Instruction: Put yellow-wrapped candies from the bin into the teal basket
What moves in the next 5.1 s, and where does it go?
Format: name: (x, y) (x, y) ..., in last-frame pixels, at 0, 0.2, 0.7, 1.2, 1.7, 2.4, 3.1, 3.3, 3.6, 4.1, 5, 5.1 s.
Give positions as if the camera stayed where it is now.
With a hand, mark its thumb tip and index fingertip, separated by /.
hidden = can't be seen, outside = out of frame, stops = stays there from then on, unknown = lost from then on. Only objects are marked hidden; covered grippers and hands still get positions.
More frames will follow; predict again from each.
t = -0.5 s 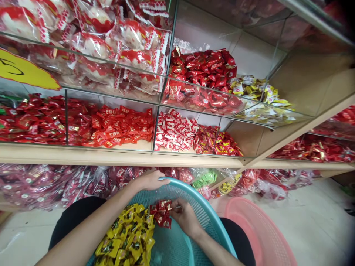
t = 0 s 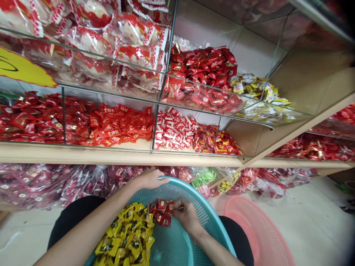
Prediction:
teal plastic basket: (165, 232) (166, 232) (164, 228) (166, 204) (167, 197) (169, 198) (169, 201) (169, 200) (169, 208) (165, 226) (161, 199) (167, 196)
red-wrapped candy: (179, 208) (178, 208) (171, 210) hidden hidden hidden hidden hidden hidden hidden hidden hidden
red-wrapped candy: hidden hidden hidden hidden hidden hidden (228, 81) (238, 73) (253, 64) (170, 204) hidden hidden
right hand: (174, 213)/(175, 211) (177, 213)/(176, 212) (174, 215)/(171, 210) (218, 136)/(208, 127) (227, 81)/(228, 78) (227, 83)/(228, 83) (229, 82)/(227, 84) (235, 74)/(228, 76) (264, 64)/(261, 64) (176, 204)/(172, 208) (183, 182)/(173, 176) (197, 160)/(188, 155)

